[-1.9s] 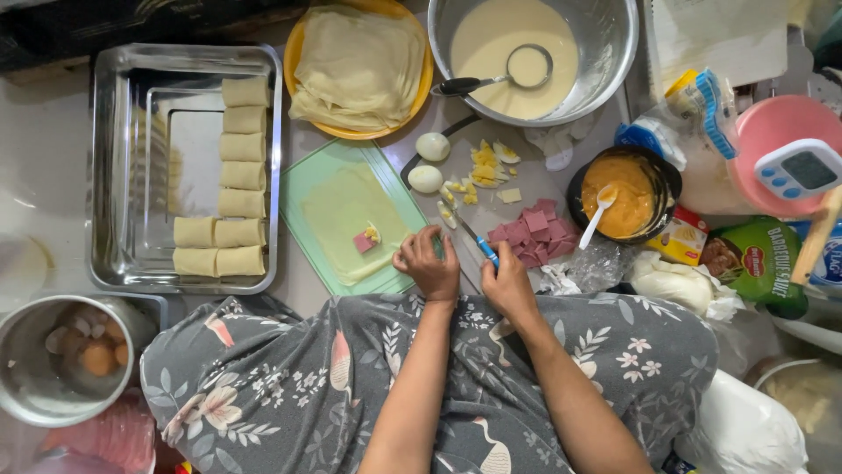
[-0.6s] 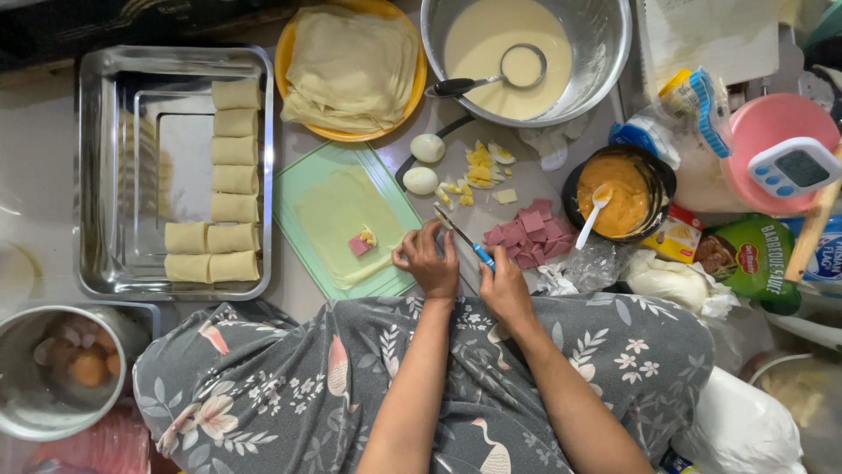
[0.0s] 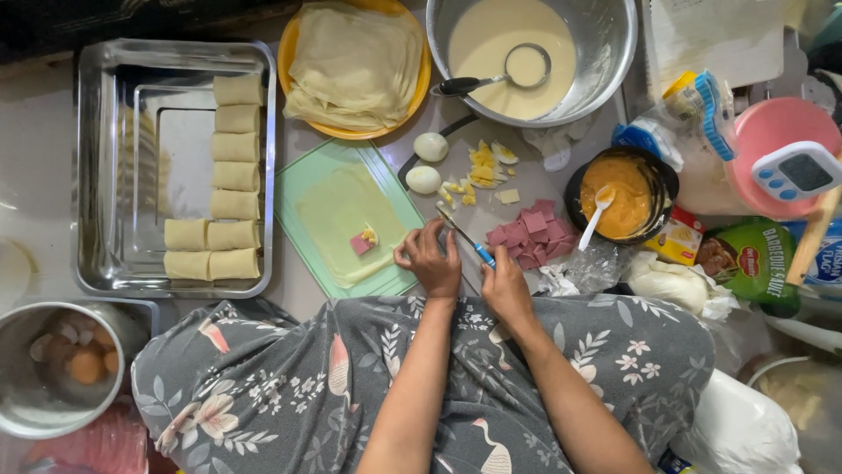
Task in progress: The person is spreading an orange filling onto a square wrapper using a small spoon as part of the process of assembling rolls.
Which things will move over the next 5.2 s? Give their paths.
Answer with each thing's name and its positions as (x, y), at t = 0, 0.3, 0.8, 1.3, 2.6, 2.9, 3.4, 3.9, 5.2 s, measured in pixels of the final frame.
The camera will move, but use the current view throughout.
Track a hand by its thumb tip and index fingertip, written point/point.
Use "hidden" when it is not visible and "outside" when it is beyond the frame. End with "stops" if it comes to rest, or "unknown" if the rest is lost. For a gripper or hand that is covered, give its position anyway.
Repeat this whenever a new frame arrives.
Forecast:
blue-handled knife: (474, 242) (474, 244) (474, 252) (468, 255) (395, 261) (391, 260) (402, 266) (404, 267) (412, 251)
boiled egg white slice: (445, 216) (445, 216) (446, 221) (442, 225) hidden hidden (354, 244) stops
left hand: (452, 231)/(442, 224) (451, 231)/(443, 225) (449, 232)/(441, 226) (445, 238)/(435, 237) (361, 275)/(361, 256) (360, 274)/(359, 253) (354, 275)/(351, 255) (356, 274)/(349, 244) (354, 271)/(358, 248)
right hand: (485, 266)/(486, 254) (482, 267)/(486, 257) (478, 271)/(478, 263) (473, 273)/(469, 268) (410, 278)/(407, 267) (410, 278)/(405, 266) (421, 285)/(418, 273) (423, 289)/(420, 276) (429, 270)/(427, 256)

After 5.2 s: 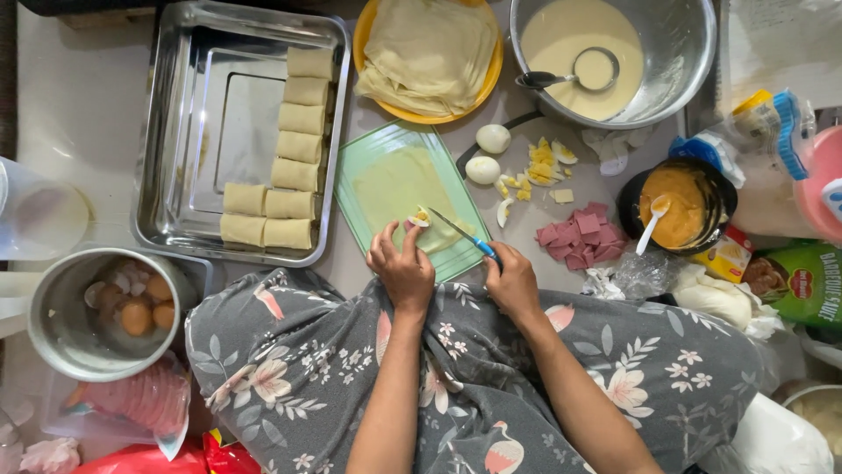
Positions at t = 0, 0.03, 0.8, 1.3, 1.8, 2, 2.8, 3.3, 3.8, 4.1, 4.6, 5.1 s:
blue-handled knife: (471, 238) (471, 238) (478, 241) (477, 238) (468, 242) (464, 239) (477, 260) (477, 250) (470, 254) (468, 257) (475, 225) (465, 236)
right hand: (486, 258)/(485, 244) (487, 261)/(486, 247) (493, 261)/(493, 250) (489, 257)/(489, 247) (482, 258)/(480, 246) (480, 259)/(479, 244) (489, 281)/(488, 271) (487, 270)/(486, 263) (482, 275)/(481, 266) (480, 279)/(479, 269) (484, 246)/(481, 240) (475, 253)/(472, 248)

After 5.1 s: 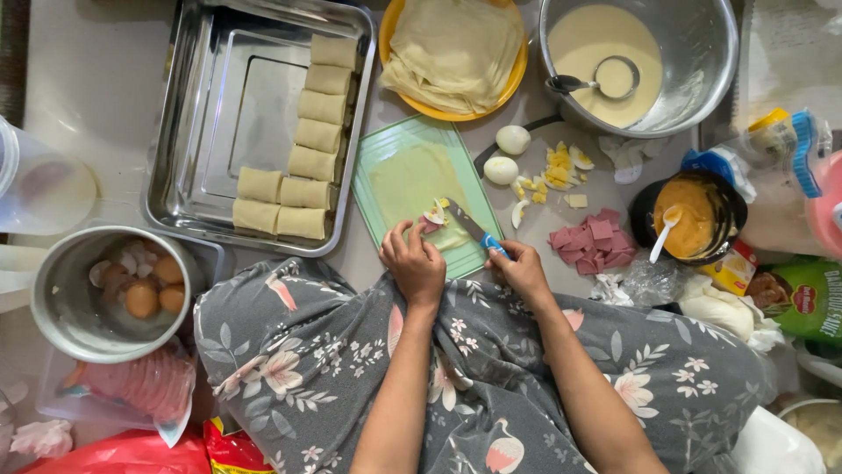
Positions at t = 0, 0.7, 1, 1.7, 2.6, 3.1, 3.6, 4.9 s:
blue-handled knife: (480, 234) (476, 238) (477, 237) (485, 237) (492, 259) (493, 258) (483, 241) (504, 249)
left hand: (420, 247)/(424, 229) (420, 245)/(414, 222) (420, 245)/(416, 222) (421, 245)/(419, 223) (417, 246)/(417, 226) (418, 247)/(419, 229) (419, 247)/(418, 225) (467, 235)/(413, 208)
right hand: (490, 251)/(486, 246) (492, 258)/(489, 243) (493, 258)/(491, 241) (498, 257)/(498, 243) (501, 275)/(500, 269) (500, 272)/(502, 264) (494, 255)/(494, 245) (511, 265)/(508, 258)

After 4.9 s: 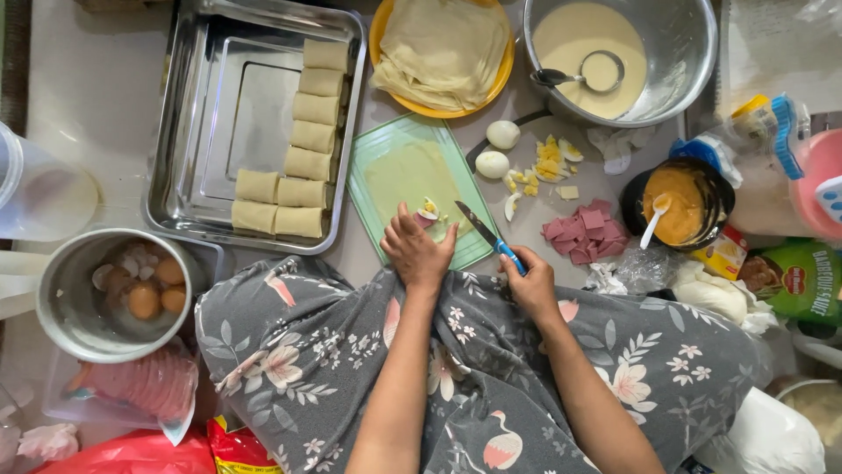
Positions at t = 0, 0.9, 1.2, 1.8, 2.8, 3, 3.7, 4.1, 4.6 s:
blue-handled knife: (493, 241) (502, 239) (527, 233) (544, 248) stops
small white plastic spoon: (654, 221) (654, 221) (654, 221) (654, 221) (676, 227) (682, 230) (651, 227) (647, 222) (654, 213)
left hand: (458, 229)/(404, 204) (445, 219)/(396, 195) (444, 224)/(395, 198) (441, 247)/(410, 226) (569, 310)/(557, 280) (574, 310)/(565, 282) stops
right hand: (502, 257)/(499, 250) (510, 257)/(507, 250) (536, 250)/(537, 244) (542, 261)/(551, 260) (698, 243)/(692, 241) (698, 253)/(697, 246) (661, 238)/(668, 228) (663, 246)/(663, 236) (677, 253)/(673, 239)

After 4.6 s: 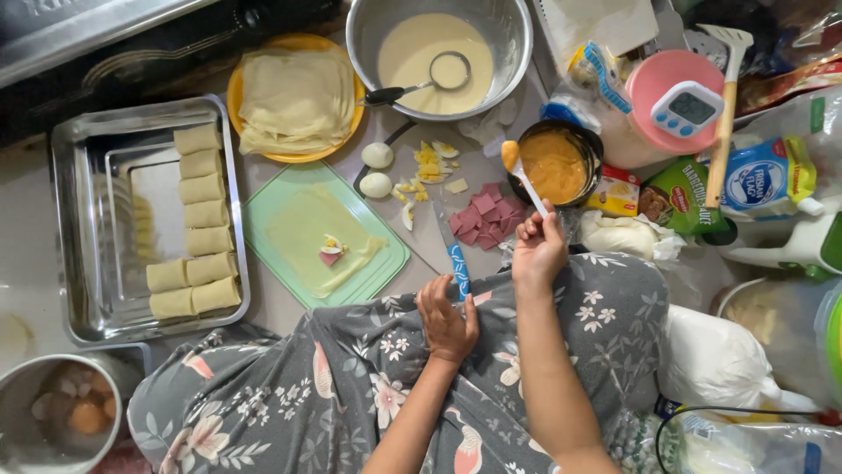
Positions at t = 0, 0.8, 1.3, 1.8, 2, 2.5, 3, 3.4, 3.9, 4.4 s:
small white plastic spoon: (526, 182) (349, 247) (340, 256) (344, 253) (348, 252) (349, 256) (352, 258) (357, 244) (345, 256) (355, 246)
left hand: (469, 298)/(449, 277) (344, 298)/(305, 295) (334, 298)/(297, 294) stops
right hand: (552, 213)/(546, 201) (379, 249)/(371, 243) (369, 258)/(358, 256) (375, 256)/(365, 253) (379, 255)/(370, 253) (378, 258)/(370, 256) (381, 260)/(372, 257) (390, 250)/(382, 244) (375, 260)/(367, 255) (383, 253)/(375, 246)

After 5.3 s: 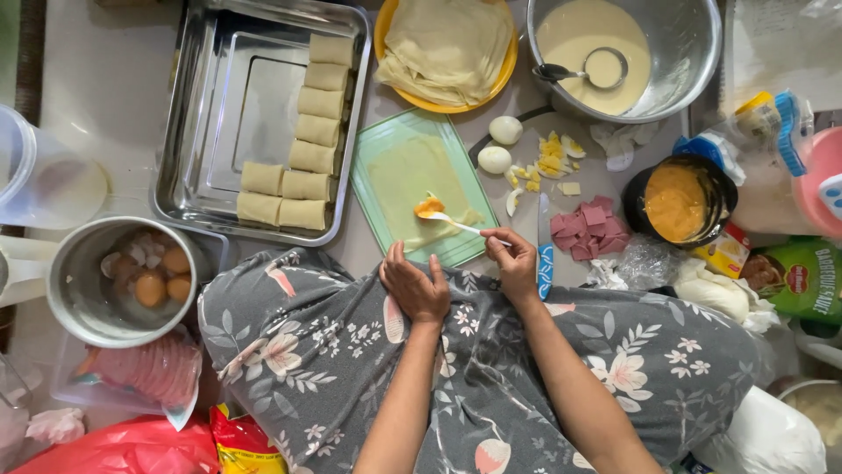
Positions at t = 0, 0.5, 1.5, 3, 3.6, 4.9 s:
small white plastic spoon: (459, 224) (466, 215) (462, 218) (556, 212) (708, 242) (694, 226)
left hand: (433, 257)/(401, 242) (433, 257)/(401, 242) (433, 257)/(401, 242) (439, 264)/(413, 246) (638, 304)/(616, 273) (654, 313)/(643, 283)
right hand: (489, 237)/(483, 231) (497, 231)/(492, 224) (493, 232)/(487, 225) (598, 234)/(585, 225) (733, 267)/(730, 256) (707, 247)/(709, 237)

